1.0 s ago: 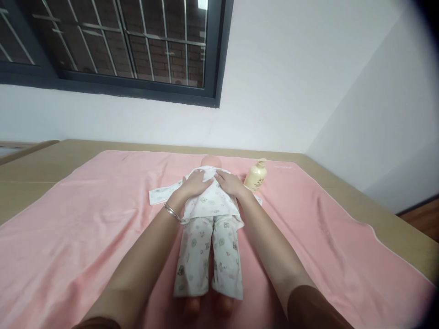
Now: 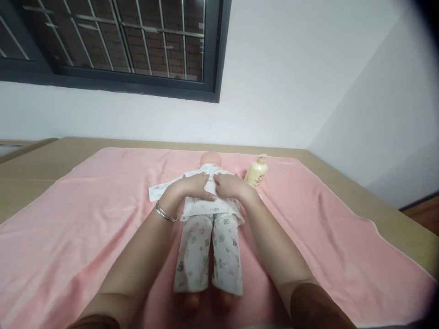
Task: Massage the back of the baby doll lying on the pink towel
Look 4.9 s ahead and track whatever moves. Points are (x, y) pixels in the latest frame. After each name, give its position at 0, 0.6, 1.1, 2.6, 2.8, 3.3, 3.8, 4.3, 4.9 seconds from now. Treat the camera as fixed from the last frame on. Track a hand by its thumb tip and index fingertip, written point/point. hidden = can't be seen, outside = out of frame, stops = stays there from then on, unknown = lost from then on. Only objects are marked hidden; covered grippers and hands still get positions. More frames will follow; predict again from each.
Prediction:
left hand: (217, 198)/(214, 179) (216, 175)/(208, 168) (216, 174)/(209, 170) (212, 177)/(207, 178) (209, 173)/(206, 171) (215, 179)/(208, 184) (212, 177)/(207, 172) (212, 174)/(208, 174) (211, 173)/(206, 169)
right hand: (219, 187)/(214, 184) (216, 172)/(213, 171) (216, 172)/(214, 172) (216, 176)/(216, 182) (217, 170)/(217, 173) (215, 176)/(216, 183) (215, 172)/(215, 176) (215, 172)/(215, 179) (215, 171)/(216, 176)

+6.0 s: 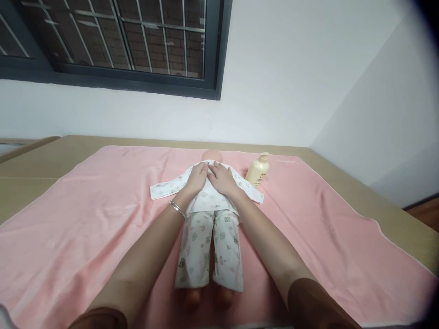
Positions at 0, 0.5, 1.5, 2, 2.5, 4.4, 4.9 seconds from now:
left hand: (206, 162)/(212, 165) (200, 158)/(205, 162) (234, 176)/(233, 173) (234, 150)/(247, 155) (240, 160)/(255, 168) unknown
right hand: (208, 172)/(207, 165) (213, 168)/(212, 161) (257, 150)/(253, 139) (265, 159)/(255, 152) (264, 160)/(255, 153) (192, 195)/(191, 135) (160, 225)/(182, 150)

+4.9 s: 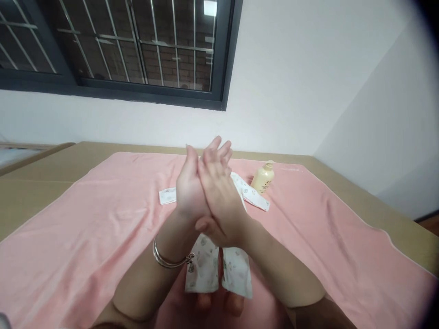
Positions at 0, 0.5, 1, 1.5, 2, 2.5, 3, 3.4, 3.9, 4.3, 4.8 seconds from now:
baby doll in white patterned pajamas: (218, 227) (218, 227) (218, 215) stops
left hand: (189, 141)/(222, 132) (236, 166)/(242, 155) (201, 154)/(212, 161) (205, 165)/(211, 168) (206, 165)/(212, 169) (207, 166)/(213, 170) (205, 166)/(212, 168) (209, 170)/(213, 172) (212, 175)/(213, 171) (215, 175)/(212, 171) (220, 180)/(217, 183)
right hand: (184, 223)/(205, 157) (218, 182)/(216, 141) (215, 179)/(211, 171) (217, 178)/(227, 173) (219, 179)/(225, 174) (220, 175)/(216, 171) (214, 180)/(208, 175) (215, 181)/(215, 174) (223, 175)/(227, 181) (223, 175)/(225, 177) (223, 180)/(223, 184)

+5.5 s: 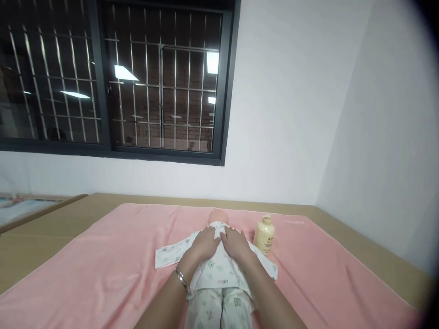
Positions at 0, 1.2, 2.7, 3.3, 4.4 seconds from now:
left hand: (219, 236)/(217, 231) (217, 230)/(218, 235) (219, 238)/(221, 240) (221, 232)/(219, 230) (220, 236)/(218, 240)
right hand: (222, 232)/(223, 232) (223, 234)/(227, 239) (224, 240)/(226, 242) (226, 232)/(229, 233) (226, 235)/(227, 240)

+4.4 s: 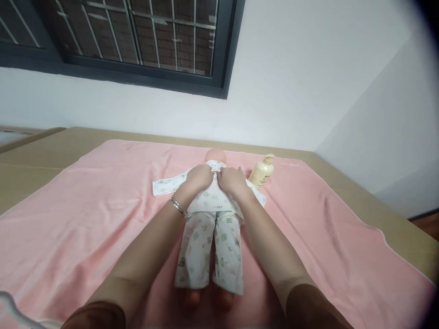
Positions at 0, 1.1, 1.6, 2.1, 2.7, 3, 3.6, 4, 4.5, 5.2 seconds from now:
left hand: (213, 172)/(211, 176) (214, 169)/(213, 167) (214, 169)/(213, 167) (213, 169)/(213, 165) (214, 172)/(211, 176) (213, 169)/(211, 170) (211, 175)/(211, 176) (214, 170)/(211, 166) (214, 173)/(214, 173) (214, 171)/(211, 167)

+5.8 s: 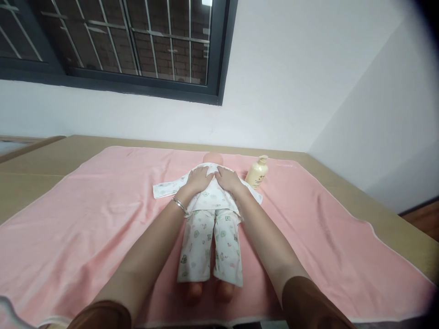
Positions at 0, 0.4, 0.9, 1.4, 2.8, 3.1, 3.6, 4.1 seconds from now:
left hand: (211, 172)/(209, 168) (207, 180)/(211, 181) (211, 171)/(210, 167) (212, 173)/(212, 176) (214, 170)/(211, 169) (213, 170)/(211, 167) (213, 170)/(210, 167) (201, 158)/(205, 162)
right hand: (217, 171)/(216, 171) (220, 178)/(217, 182) (217, 171)/(215, 172) (215, 174)/(214, 180) (216, 172)/(213, 173) (215, 172)/(213, 170) (216, 172)/(214, 173) (217, 165)/(215, 152)

